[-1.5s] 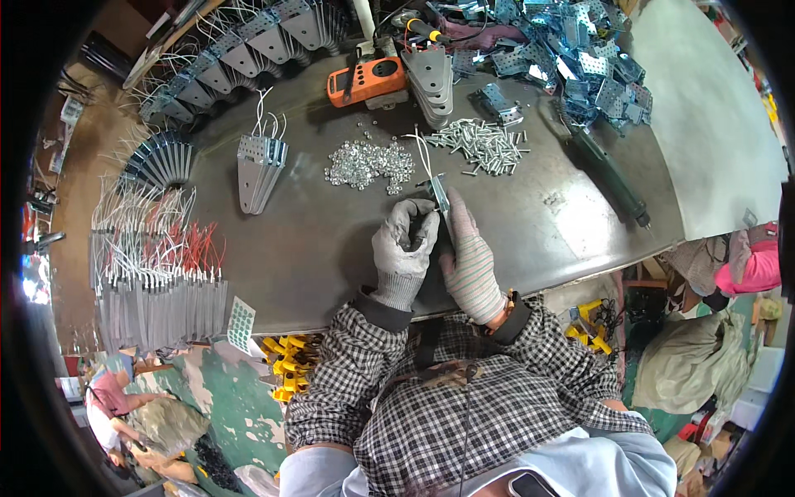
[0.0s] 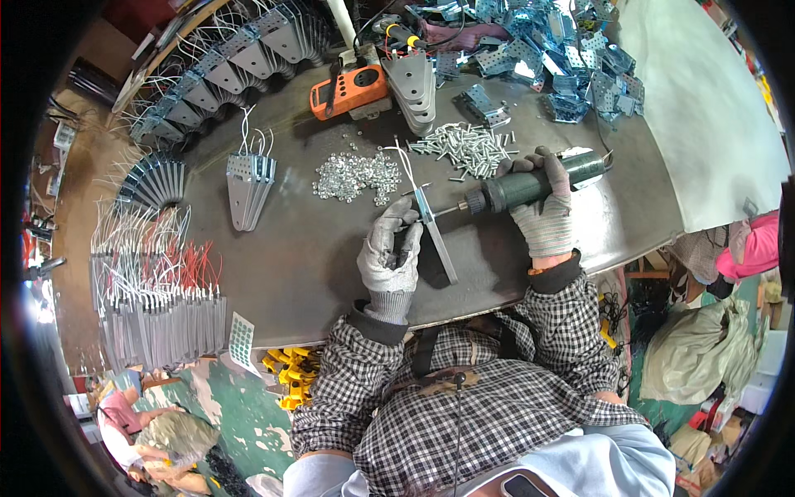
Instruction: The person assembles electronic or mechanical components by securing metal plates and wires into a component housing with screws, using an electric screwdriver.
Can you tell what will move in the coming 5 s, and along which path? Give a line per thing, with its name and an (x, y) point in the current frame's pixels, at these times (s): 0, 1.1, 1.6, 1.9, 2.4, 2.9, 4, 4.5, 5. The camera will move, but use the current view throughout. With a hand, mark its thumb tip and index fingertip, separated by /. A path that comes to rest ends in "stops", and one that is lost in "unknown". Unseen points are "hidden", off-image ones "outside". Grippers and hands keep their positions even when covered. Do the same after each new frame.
dark green electric screwdriver: (524, 188) (528, 181) (556, 184) (557, 191) (555, 196) (554, 197) (548, 196) stops
gray wired plate with blue brackets: (435, 234) (430, 233) (419, 249) (445, 229) stops
left hand: (417, 231)/(399, 202) (439, 224)/(427, 235) (384, 228)/(404, 226) (432, 269)/(427, 258) (465, 263)/(450, 219) (466, 261)/(453, 212) (385, 202)/(384, 208) (427, 233)/(426, 220) (432, 233)/(431, 224)
right hand: (552, 158)/(546, 154) (549, 156)/(544, 159) (580, 169)/(565, 144) (582, 177)/(567, 155) (580, 178)/(563, 158) (576, 178)/(562, 161) stops

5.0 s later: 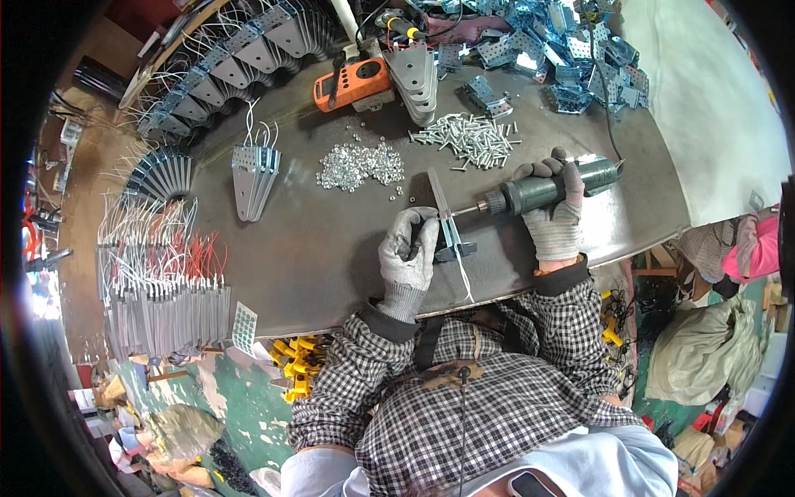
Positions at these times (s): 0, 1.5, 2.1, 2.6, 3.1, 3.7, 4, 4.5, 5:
dark green electric screwdriver: (548, 189) (553, 184) (552, 169) (595, 119) (599, 167) stops
gray wired plate with blue brackets: (445, 219) (443, 217) (436, 214) (421, 239) (234, 161) (230, 182) stops
left hand: (435, 222)/(434, 213) (430, 208)/(434, 208) (415, 209)/(423, 205) (383, 209)/(427, 201) (255, 170)/(210, 149) (253, 222)/(211, 200) (91, 258)/(75, 255) unknown
right hand: (573, 168)/(559, 153) (573, 164)/(560, 149) (550, 161)/(552, 158) (583, 141)/(597, 126) (562, 157)/(567, 132) (552, 160)/(552, 143) (550, 165)/(549, 146) (522, 123)/(521, 104) (517, 93)/(506, 86)

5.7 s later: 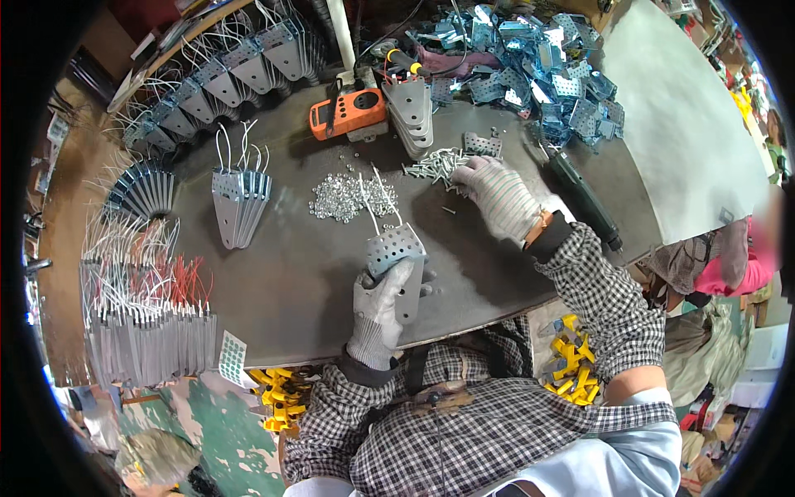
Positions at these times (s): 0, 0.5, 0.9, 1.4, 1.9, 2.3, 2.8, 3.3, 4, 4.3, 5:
gray tapered plate with white wires: (401, 271) (396, 259) (402, 257) (404, 258) (430, 259) (441, 229) (572, 200) (474, 232) (471, 251) (469, 245) (446, 244)
blue perforated metal bracket: (395, 247) (389, 235) (393, 225) (394, 225) (418, 218) (429, 203) (570, 168) (461, 205) (453, 216) (458, 216) (443, 226)
blue perforated metal bracket: (482, 147) (482, 147) (482, 147) (482, 147) (482, 147) (482, 147) (509, 142) (442, 223) (437, 230) (440, 225) (424, 220)
left hand: (406, 264)/(412, 249) (390, 246)/(405, 239) (388, 242)/(410, 232) (390, 243)/(405, 234) (420, 242)/(431, 237) (451, 267)/(457, 253) (495, 141)/(490, 136) (429, 214)/(418, 209) (421, 216)/(415, 202) (426, 212)/(417, 199) (439, 209)/(431, 210)
right hand: (466, 192)/(461, 182) (453, 199)/(446, 186) (439, 196)/(431, 184) (428, 231)/(427, 214) (426, 237)/(419, 219) (447, 249)/(425, 218) (574, 209)/(581, 167) (482, 253)/(475, 201) (480, 265)/(461, 220) (487, 265)/(474, 206) (449, 274)/(458, 219)

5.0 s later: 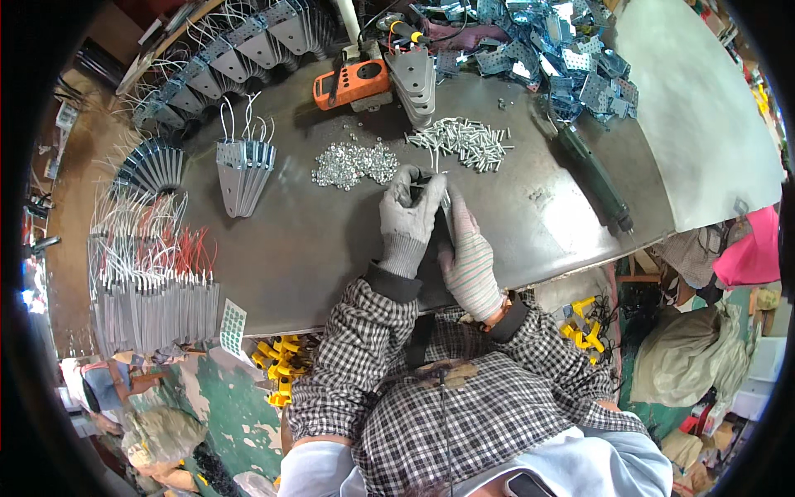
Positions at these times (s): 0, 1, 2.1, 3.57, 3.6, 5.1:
dark green electric screwdriver: (593, 176) (593, 176) (612, 152) (542, 181) stops
left hand: (440, 178)/(433, 180) (397, 202)/(401, 197) (434, 215)/(438, 202) (453, 223)/(429, 190) (454, 224)/(430, 192) (327, 53)/(323, 48)
right hand: (451, 246)/(459, 188) (453, 245)/(460, 188) (602, 169)/(604, 149) (561, 159)/(551, 149) (561, 160)/(551, 149) (560, 161)/(547, 145)

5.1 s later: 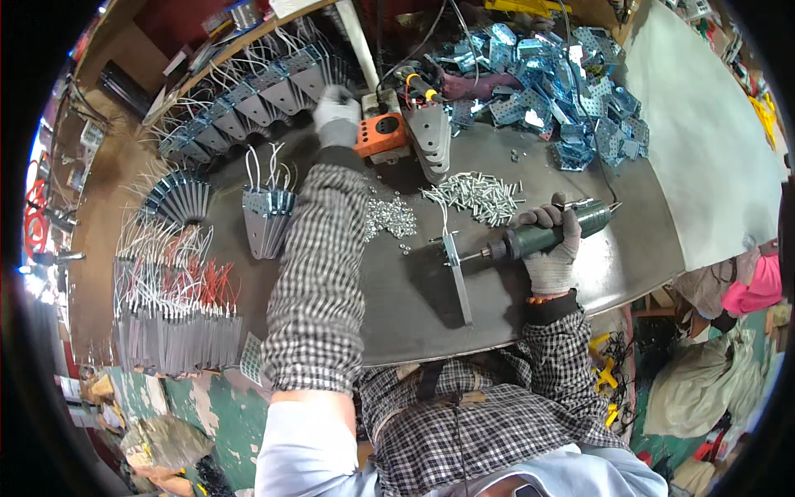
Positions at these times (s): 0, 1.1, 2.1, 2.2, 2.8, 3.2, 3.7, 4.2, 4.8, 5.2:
dark green electric screwdriver: (550, 230) (556, 237) (554, 234) (552, 234) (556, 236) (580, 226) (572, 239) (562, 240) stops
gray tapered plate with white wires: (457, 276) (457, 276) (457, 276) (457, 276) (462, 278) (441, 281) (465, 261) stops
blue perforated metal bracket: (451, 251) (451, 251) (451, 251) (451, 251) (455, 260) (455, 270) (468, 271) stops
blue perforated metal bracket: (441, 240) (441, 240) (441, 240) (441, 240) (445, 247) (466, 287) (475, 292) (475, 292) (468, 295) (468, 295)
left hand: (353, 100)/(349, 94) (429, 205)/(445, 211) (350, 104)/(345, 88) (360, 108)/(350, 93) (430, 248)/(450, 251) (436, 292)/(446, 287) (459, 301)/(450, 294) (458, 277)/(455, 252) (409, 246)/(404, 246) (437, 262)/(440, 259)
right hand: (572, 215)/(560, 197) (578, 225)/(569, 209) (570, 216)/(559, 202) (571, 215)/(561, 201) (587, 218)/(572, 198) (624, 213)/(600, 184) (594, 224)/(582, 205) (584, 225)/(573, 210) stops

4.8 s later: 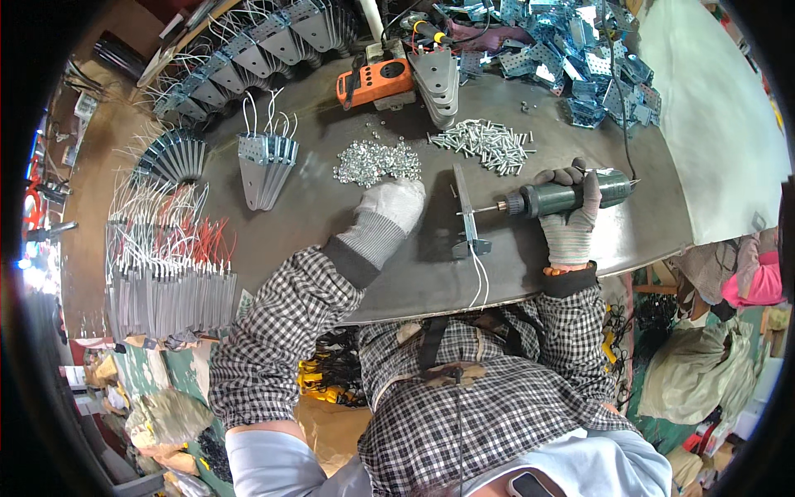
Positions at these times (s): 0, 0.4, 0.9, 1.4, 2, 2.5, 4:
dark green electric screwdriver: (569, 194) (568, 195) (568, 197) (566, 195) (569, 192) (573, 177) (574, 180)
gray tapered plate with white wires: (467, 214) (467, 214) (464, 213) (462, 212) (461, 214) (452, 213) (249, 164)
blue perforated metal bracket: (471, 225) (471, 225) (468, 226) (466, 225) (464, 229) (455, 231) (251, 149)
left hand: (408, 199)/(403, 199) (438, 213)/(441, 210) (452, 220)/(449, 211) (446, 214)/(447, 204) (454, 205)/(453, 209) (432, 209)/(440, 210) (269, 185)/(229, 172)
right hand: (593, 178)/(579, 163) (592, 179)/(577, 162) (594, 181)/(579, 165) (594, 180)/(580, 166) (593, 176)/(582, 164) (584, 164)/(579, 171) outside

